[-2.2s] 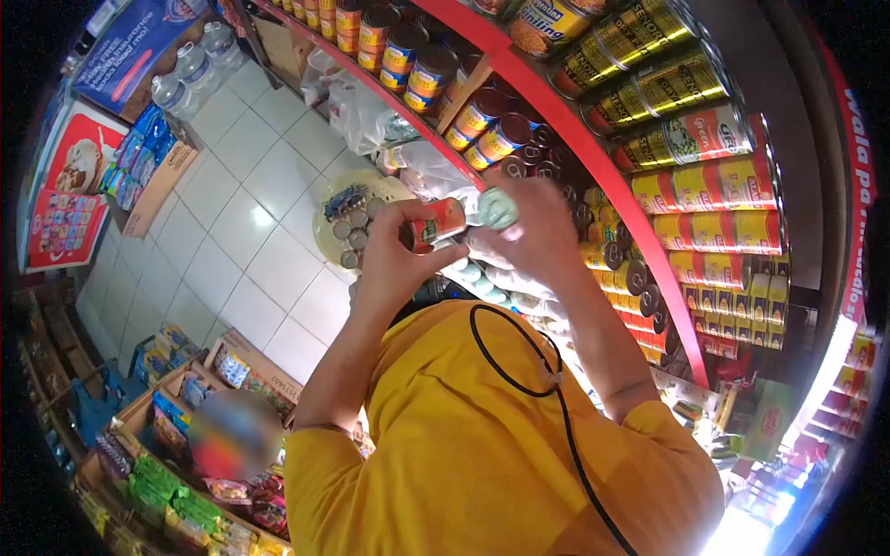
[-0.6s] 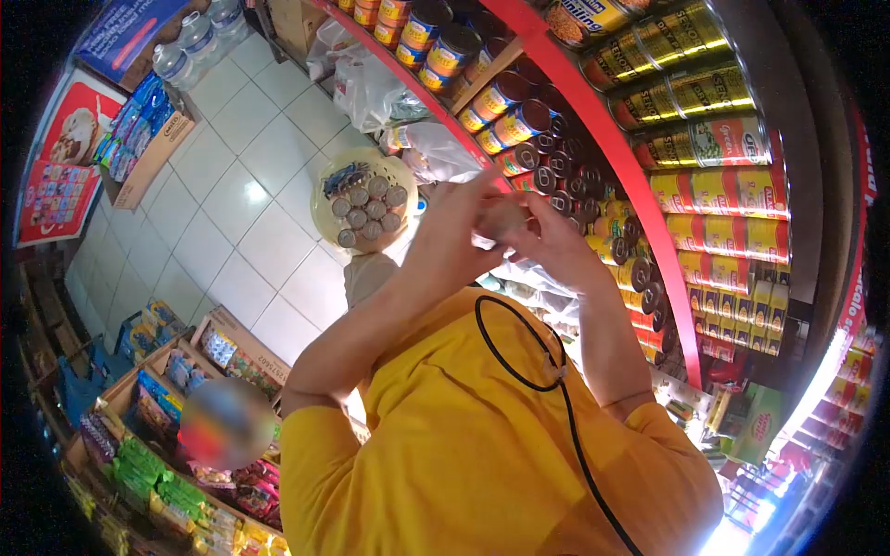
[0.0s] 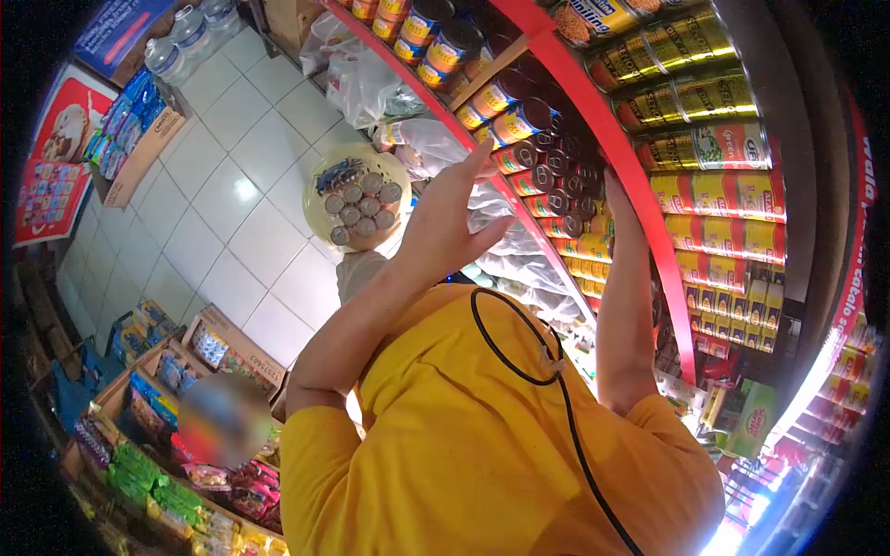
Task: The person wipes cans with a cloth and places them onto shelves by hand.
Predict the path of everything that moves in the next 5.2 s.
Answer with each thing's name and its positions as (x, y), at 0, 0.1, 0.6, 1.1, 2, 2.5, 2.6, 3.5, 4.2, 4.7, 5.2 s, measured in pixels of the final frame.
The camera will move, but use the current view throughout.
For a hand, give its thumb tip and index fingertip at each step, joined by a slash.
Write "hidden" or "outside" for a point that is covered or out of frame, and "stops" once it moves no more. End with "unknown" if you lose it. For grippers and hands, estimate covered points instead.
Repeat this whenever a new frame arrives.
small red can with green logo: (571, 190) (579, 187) (607, 177) (598, 189) hidden hidden hidden hidden hidden hidden hidden
left hand: (510, 223)/(485, 144) (501, 226)/(481, 151) (494, 228)/(481, 165) (493, 234)/(484, 175) (494, 239)/(490, 192) (498, 236)/(494, 197) (498, 236)/(495, 197) (508, 239)/(505, 201) (503, 241)/(501, 201) (471, 231)/(463, 196) (447, 225)/(433, 195)
right hand: (604, 154)/(619, 137) (607, 152)/(621, 136) (606, 163)/(619, 143) (598, 165)/(612, 142) (585, 164)/(602, 136) (583, 168)/(599, 136) (583, 170)/(599, 137) (574, 202)/(599, 176) (563, 223)/(589, 199) (556, 226)/(585, 202) (547, 206)/(575, 188)

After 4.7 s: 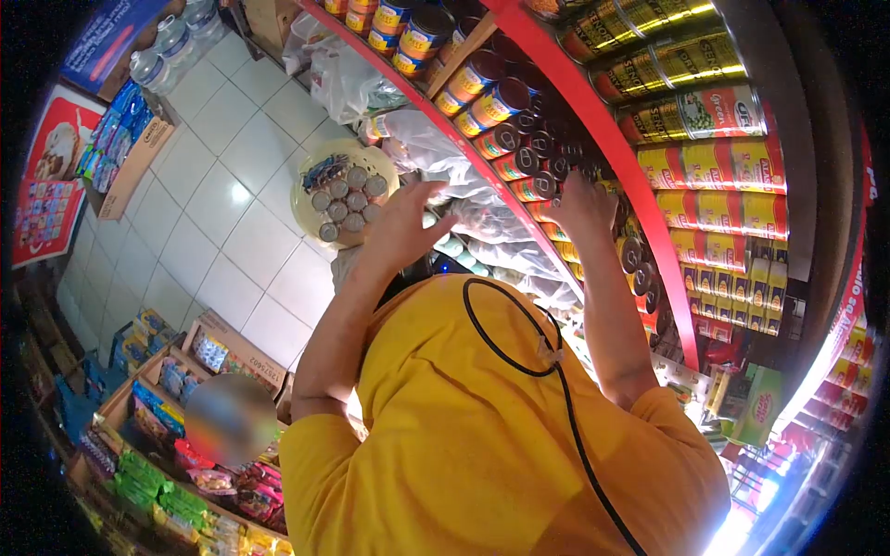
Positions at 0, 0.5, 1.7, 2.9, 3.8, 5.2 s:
small red can with green logo: hidden hidden hidden (485, 179) (557, 121) (543, 102)
left hand: (452, 219)/(442, 183) (428, 214)/(413, 184) (362, 194)/(356, 162) (442, 168)/(442, 154) (435, 185)/(429, 160) (382, 187)/(379, 175)
right hand: (543, 210)/(573, 183) (533, 189)/(561, 170) (513, 218)/(533, 183) (465, 192)/(467, 160) (549, 120)/(567, 106) (498, 207)/(520, 161)

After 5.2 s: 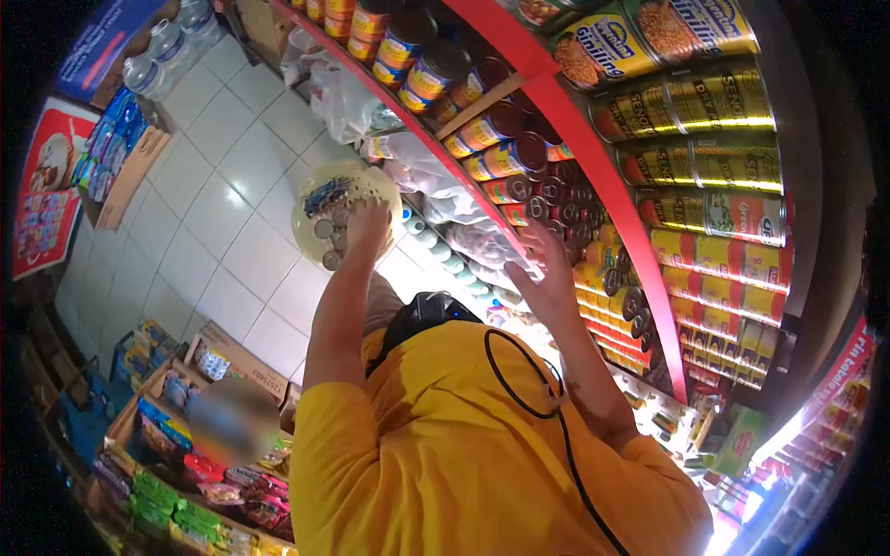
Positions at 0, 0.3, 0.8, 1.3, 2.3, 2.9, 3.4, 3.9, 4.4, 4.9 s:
small red can with green logo: hidden (393, 227) (511, 252) (561, 179) (556, 164) stops
small red can with green logo: (331, 260) (331, 260) (331, 260) (331, 260) (331, 260) (327, 253) (356, 280) (526, 267) (585, 209) (577, 184)
left hand: (386, 218)/(383, 205) (398, 238)/(386, 206) (507, 281)/(496, 205) (437, 254)/(419, 211) (395, 254)/(374, 231) (342, 267)/(325, 253) (367, 292)/(348, 266) (519, 299)/(510, 253) (479, 279)/(464, 244) (459, 278)/(446, 250)
right hand: (507, 268)/(532, 220) (498, 277)/(501, 236) (497, 293)/(511, 231) (548, 183)/(581, 166) (538, 175)/(572, 160) (538, 250)/(575, 230) (487, 295)/(497, 255) (510, 298)/(531, 241) (584, 208)/(595, 196) (581, 164)/(617, 136)

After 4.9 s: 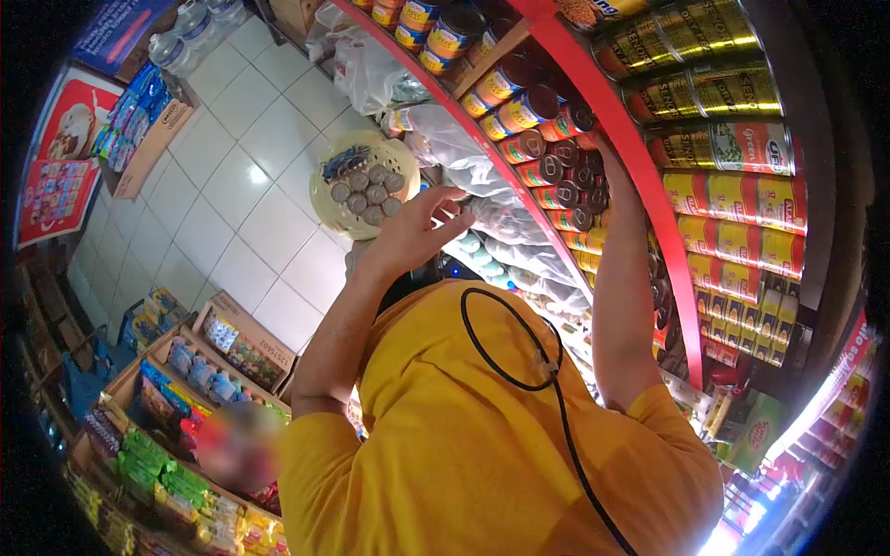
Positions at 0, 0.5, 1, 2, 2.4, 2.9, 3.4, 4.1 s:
small red can with green logo: (341, 192) (341, 192) (341, 192) (337, 191) (336, 190) (474, 230) (607, 185) (604, 162)
left hand: (469, 219)/(458, 197) (463, 226)/(450, 205) (457, 227)/(444, 208) (352, 197)/(346, 178) (342, 194)/(337, 185) (464, 251)/(456, 179) (517, 219)/(497, 151) (499, 215)/(485, 163)
right hand: (594, 121)/(629, 97) (599, 141)/(624, 93) (601, 136)/(618, 104) (590, 207)/(621, 169) (585, 211)/(622, 171) (495, 263)/(490, 200) (605, 193)/(618, 180) (621, 146)/(623, 136)

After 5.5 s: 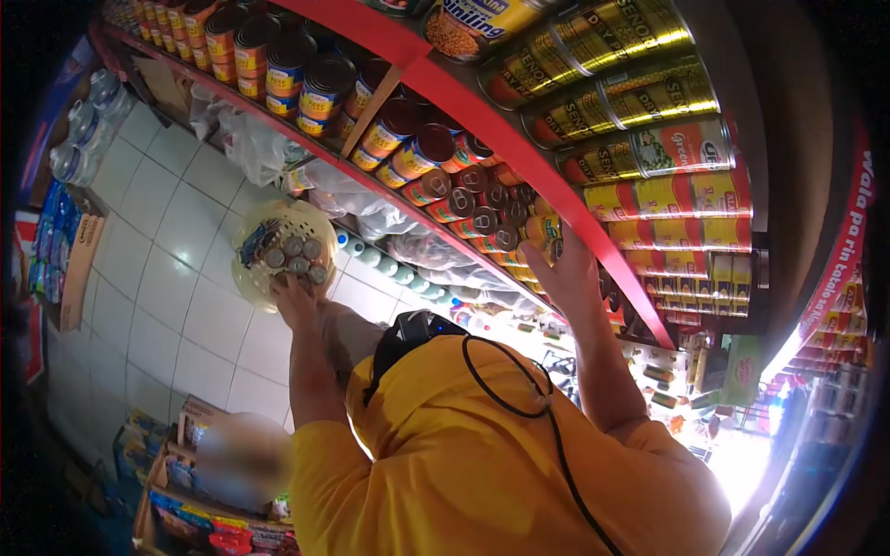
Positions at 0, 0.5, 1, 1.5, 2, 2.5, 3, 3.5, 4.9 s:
small red can with green logo: hidden (278, 288) (319, 331) (474, 266) (494, 190) (496, 180) (488, 175) stops
small red can with green logo: hidden (298, 291) (331, 366) (415, 360) (385, 346) (384, 351) (371, 358) (375, 353) (513, 204)
left hand: (310, 290)/(291, 273) (305, 292)/(288, 281) (329, 389)/(302, 347) (407, 386)/(397, 325) (382, 375)/(363, 310) (383, 379)/(363, 315) (370, 388)/(349, 325) (375, 381)/(354, 321) (386, 236)/(408, 237)
right hand: (524, 245)/(552, 205) (514, 261)/(538, 211) (394, 313)/(374, 286) (469, 286)/(452, 243) (485, 203)/(511, 167) (488, 191)/(509, 174) (494, 188)/(507, 176) (496, 183)/(511, 173) (521, 211)/(538, 208)

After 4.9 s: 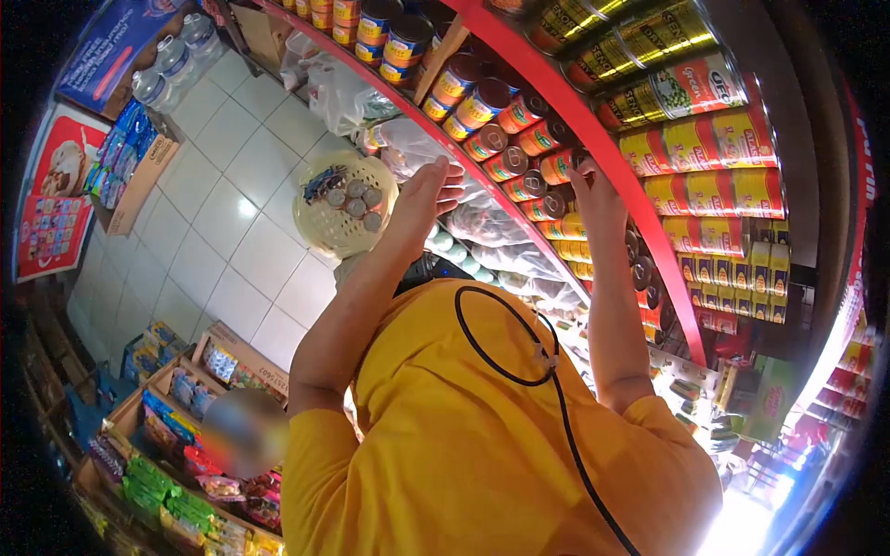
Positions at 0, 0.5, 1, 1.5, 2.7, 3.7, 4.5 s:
small red can with green logo: (373, 221) (372, 219) (372, 218) (379, 216) (538, 232) (568, 225) (580, 192)
left hand: (437, 159)/(458, 172) (394, 172)/(401, 183) (374, 225)/(369, 214) (377, 215)/(371, 215) (521, 196)/(526, 193) (547, 243)/(541, 207) (500, 218)/(493, 189)
right hand: (569, 174)/(585, 173) (566, 172)/(579, 166) (568, 183)/(585, 168) (569, 245)/(582, 232) (549, 252)/(569, 244) (576, 240)/(595, 232) (582, 199)/(600, 195)

